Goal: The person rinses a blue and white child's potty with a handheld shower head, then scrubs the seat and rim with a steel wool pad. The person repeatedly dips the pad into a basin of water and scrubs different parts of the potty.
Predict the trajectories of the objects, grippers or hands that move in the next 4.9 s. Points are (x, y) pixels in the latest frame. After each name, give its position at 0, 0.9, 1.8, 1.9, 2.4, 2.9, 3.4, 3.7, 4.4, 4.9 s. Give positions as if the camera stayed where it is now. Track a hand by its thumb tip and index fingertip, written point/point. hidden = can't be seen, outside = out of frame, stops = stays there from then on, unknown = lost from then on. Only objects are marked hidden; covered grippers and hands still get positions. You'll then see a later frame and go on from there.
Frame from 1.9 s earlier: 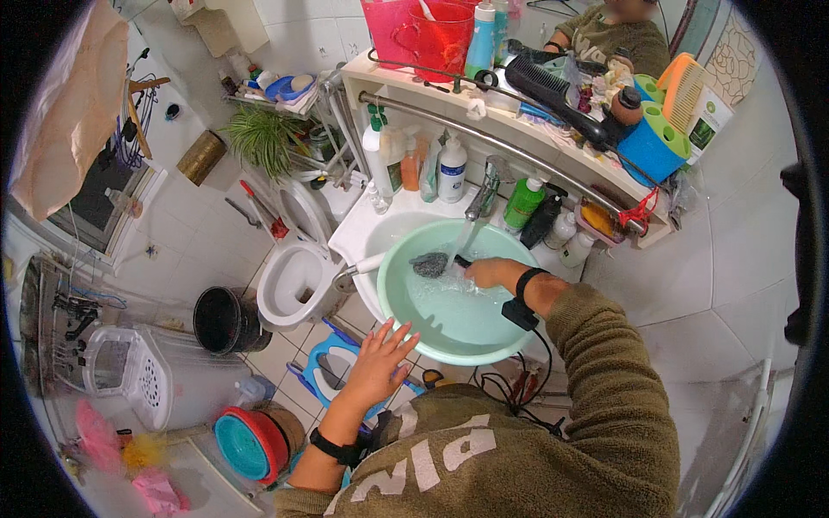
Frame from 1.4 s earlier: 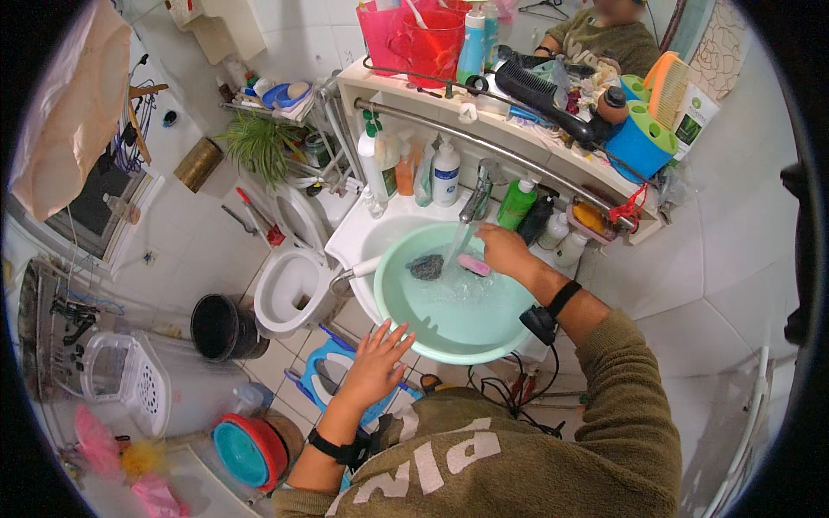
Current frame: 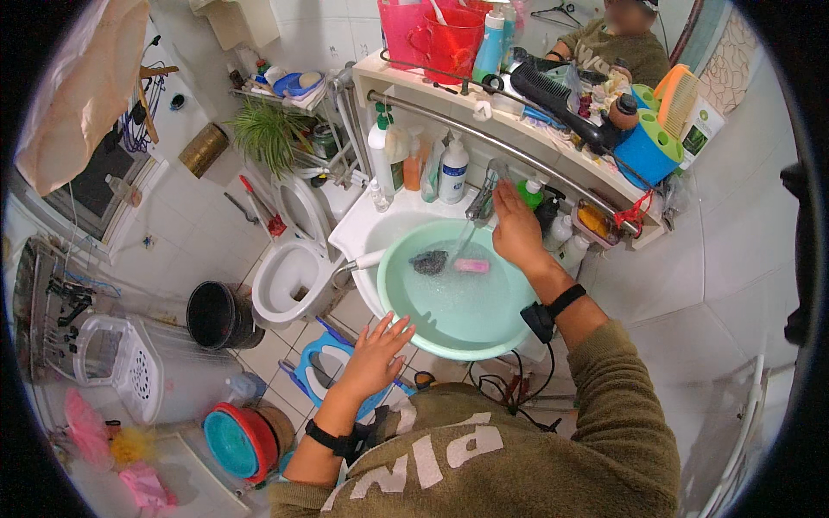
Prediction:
mint green plastic basin: (459, 290) (457, 289) (403, 392) (395, 413) (397, 393) (398, 345) (401, 336) (390, 345) stops
steel wool pad: (429, 262) (433, 261) (401, 332) (393, 358) (390, 368) (399, 327) (399, 313) (395, 316) (388, 336) (390, 343)
small pink scrub brush: (471, 265) (465, 264) (444, 352) (434, 374) (416, 368) (416, 330) (419, 323) (411, 329) stops
left hand: (401, 359)/(415, 328) (336, 393)/(335, 370) (276, 470)/(270, 455) (274, 470)/(269, 458) (311, 473)/(308, 467) (331, 435)/(327, 428) (332, 412)/(318, 403) (331, 410)/(314, 407) (331, 409)/(326, 411) (322, 411)/(323, 409)
right hand: (505, 222)/(496, 191) (518, 320)/(518, 311) (489, 428)/(491, 414) (477, 450)/(483, 431) (449, 413)/(452, 406) (431, 361)/(434, 355) (436, 352)/(442, 348) (412, 327)/(410, 313) (390, 335)/(389, 330) (392, 338)/(390, 334)

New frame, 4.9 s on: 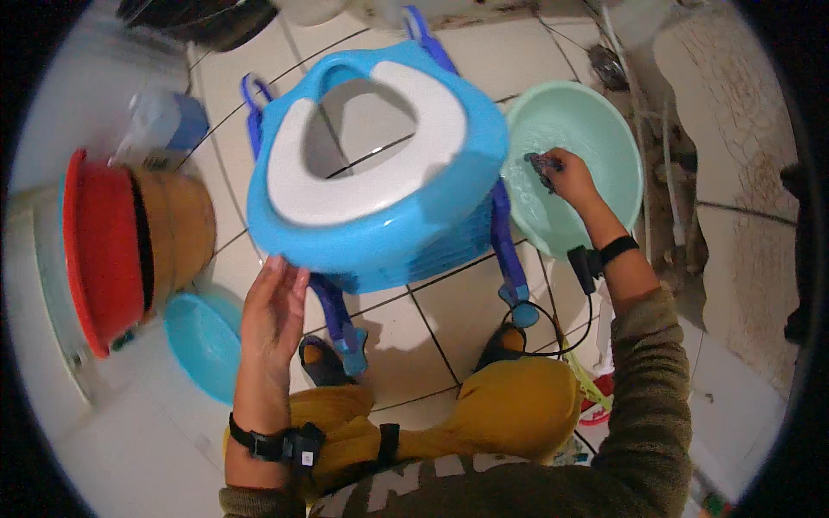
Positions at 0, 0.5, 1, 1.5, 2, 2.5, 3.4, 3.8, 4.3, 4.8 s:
steel wool pad: (543, 168) (573, 101) (202, 188) (227, 181) (250, 157) (201, 167) (313, 150) (205, 158) (204, 182) (212, 180)
blue and white child's potty seat with ladder: (373, 168) (362, 139) (359, 129) (351, 135) (347, 136) (330, 140) (357, 165) (377, 131) (386, 124) (386, 132)
left hand: (272, 258)/(282, 250) (272, 211)/(281, 186) (285, 204)/(282, 178) (278, 205)/(285, 178) (266, 204)/(276, 176) (236, 199)/(269, 179) (238, 215)/(284, 219) (255, 204)/(303, 195) (287, 214)/(310, 194) (296, 218)/(319, 203)
right hand: (545, 161)/(546, 151) (571, 102)/(586, 85) (286, 192)/(250, 172) (320, 188)/(281, 170) (347, 171)/(306, 151) (286, 161)/(256, 146) (365, 149)/(359, 106) (281, 187)/(257, 154) (267, 207)/(243, 184) (273, 196)/(253, 173)

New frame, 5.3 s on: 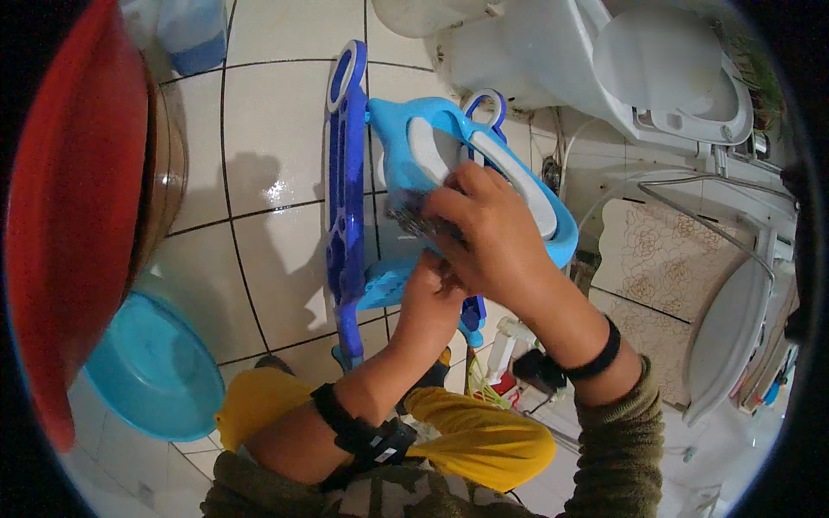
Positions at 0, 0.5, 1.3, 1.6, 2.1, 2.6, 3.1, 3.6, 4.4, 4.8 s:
steel wool pad: (417, 215) (431, 209) (430, 177) (430, 196) (457, 217) (467, 224) (546, 195) (558, 244) (564, 231) (562, 211)
blue and white child's potty seat with ladder: (447, 188) (444, 185) (441, 191) (445, 190) (442, 186) (451, 188) (469, 195) (489, 193) (492, 201) (492, 199)
left hand: (469, 276)/(463, 242) (475, 265)/(468, 249) (474, 256)/(467, 237) (474, 253)/(467, 235) (475, 262)/(468, 235) (474, 263)/(468, 235) (467, 243)/(473, 229) (457, 241)/(461, 231) (425, 216)/(421, 195) (437, 233)/(432, 212)
right hand: (444, 237)/(437, 213) (451, 224)/(440, 205) (433, 205)/(439, 177) (432, 212)/(438, 184) (459, 239)/(457, 206) (470, 250)/(467, 217) (531, 209)/(547, 186) (541, 261)/(565, 244) (555, 235)/(567, 228) (557, 215)/(562, 209)

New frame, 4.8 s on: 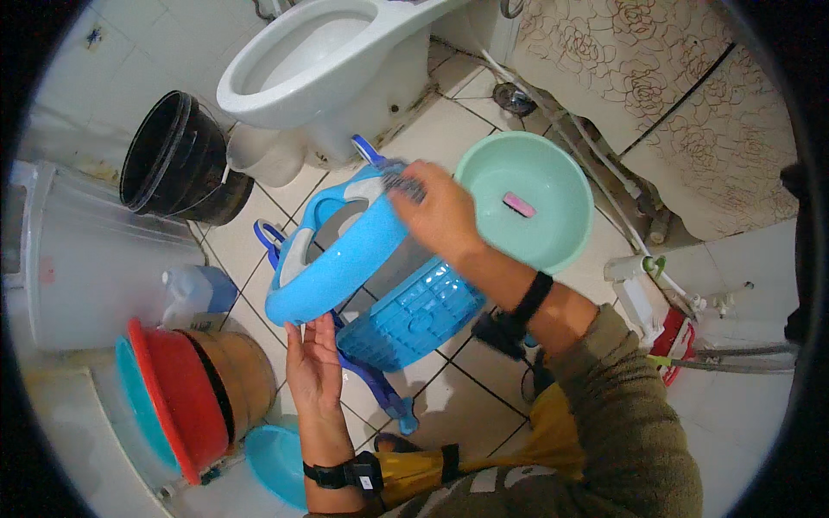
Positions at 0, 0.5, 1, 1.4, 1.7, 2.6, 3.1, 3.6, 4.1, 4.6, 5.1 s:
steel wool pad: (404, 184) (410, 196) (422, 195) (411, 193) (393, 225) (383, 276) (424, 213) (402, 246) (371, 321) (361, 293) (300, 302)
blue and white child's potty seat with ladder: (347, 249) (337, 264) (345, 265) (342, 265) (339, 267) (352, 272) (361, 278) (361, 278) (358, 281) (351, 281) (351, 283)
left hand: (285, 324)/(297, 307) (279, 346)/(284, 336) (291, 340)/(298, 329) (285, 345)/(294, 333) (285, 345)/(294, 334) (320, 356)/(332, 344) (333, 356)/(355, 354) (347, 355)/(364, 353) (354, 361)/(370, 355) (358, 360)/(371, 353) (364, 361)/(368, 353)
right hand: (395, 197)/(407, 179) (398, 199)/(404, 190) (410, 209)/(418, 192) (400, 211)/(407, 194) (395, 229)/(400, 211) (392, 281)/(391, 265) (424, 222)/(427, 211) (416, 251)/(408, 244) (390, 323)/(383, 318) (363, 297)/(358, 291) (311, 302)/(302, 297)

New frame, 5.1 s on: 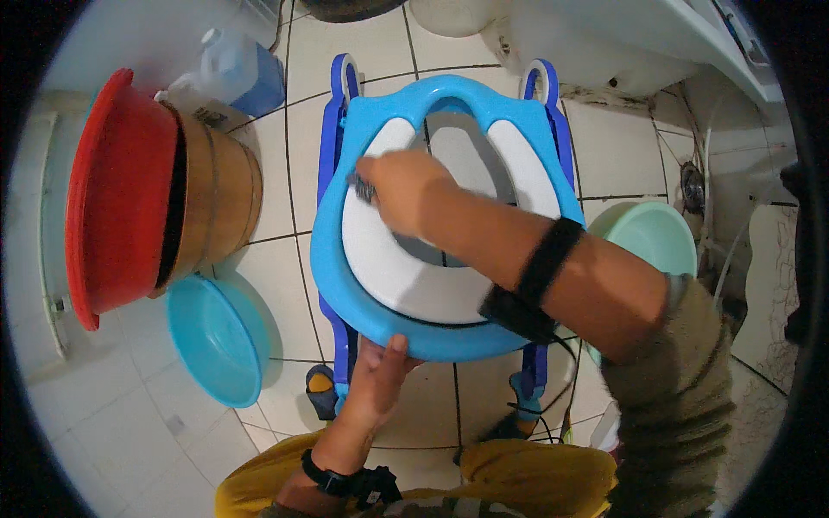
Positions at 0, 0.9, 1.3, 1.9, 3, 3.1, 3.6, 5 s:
steel wool pad: (364, 186) (443, 273) (654, 283) (602, 296) (526, 252) (537, 242) (540, 201) (610, 291)
blue and white child's potty seat with ladder: (448, 218) (453, 216) (460, 219) (458, 221) (429, 231) (434, 231) (444, 234) (472, 224)
left hand: (394, 334)/(396, 311) (397, 327)/(403, 306) (382, 319)/(399, 307) (391, 325)/(397, 304) (420, 347)/(399, 306) (426, 348)/(404, 308) (417, 350)/(403, 312) (368, 330)/(378, 295)
right hand: (379, 199)/(371, 182) (471, 289)/(454, 273) (645, 288)/(651, 276) (601, 307)/(606, 289) (525, 264)/(532, 240) (544, 250)/(542, 225) (547, 216)/(540, 188) (633, 306)/(632, 295)

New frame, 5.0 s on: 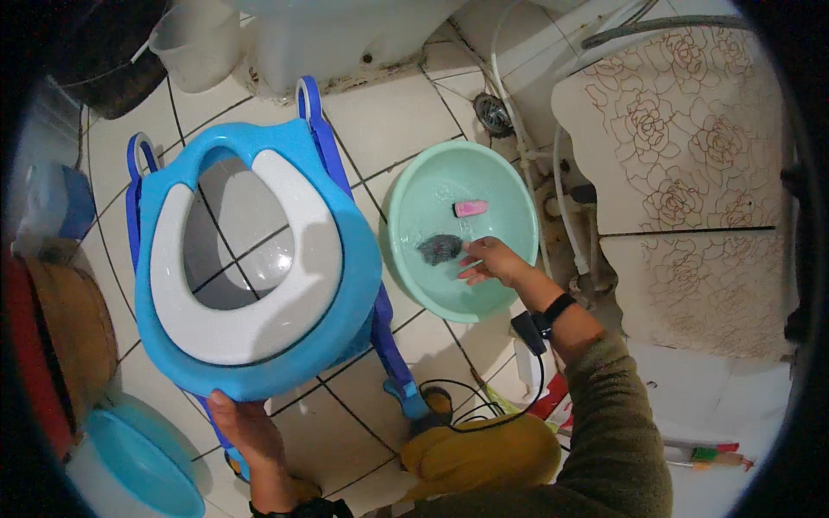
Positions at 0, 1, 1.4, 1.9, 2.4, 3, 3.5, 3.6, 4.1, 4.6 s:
steel wool pad: (440, 249) (446, 207) (264, 294) (164, 316) (165, 202) (260, 316) (309, 181) (324, 194) (306, 208) (314, 270)
blue and white child's potty seat with ladder: (253, 259) (255, 265) (253, 262) (242, 268) (239, 270) (252, 261) (256, 259) (255, 262) (235, 280) (228, 280)
left hand: (208, 395)/(212, 360) (208, 390)/(222, 375) (217, 386)/(227, 369) (226, 378)/(224, 359) (226, 377)/(228, 359) (215, 380)/(234, 363) (202, 380)/(221, 364) (206, 382)/(215, 362) (242, 401)/(228, 372) (258, 395)/(232, 368)
right hand: (469, 250)/(466, 241) (451, 222)/(440, 192) (279, 317)/(266, 301) (192, 344)/(180, 327) (178, 212)/(171, 195) (279, 320)/(252, 306) (325, 189)/(312, 176) (337, 205)/(319, 192) (316, 195)/(289, 194) (314, 271)/(309, 256)

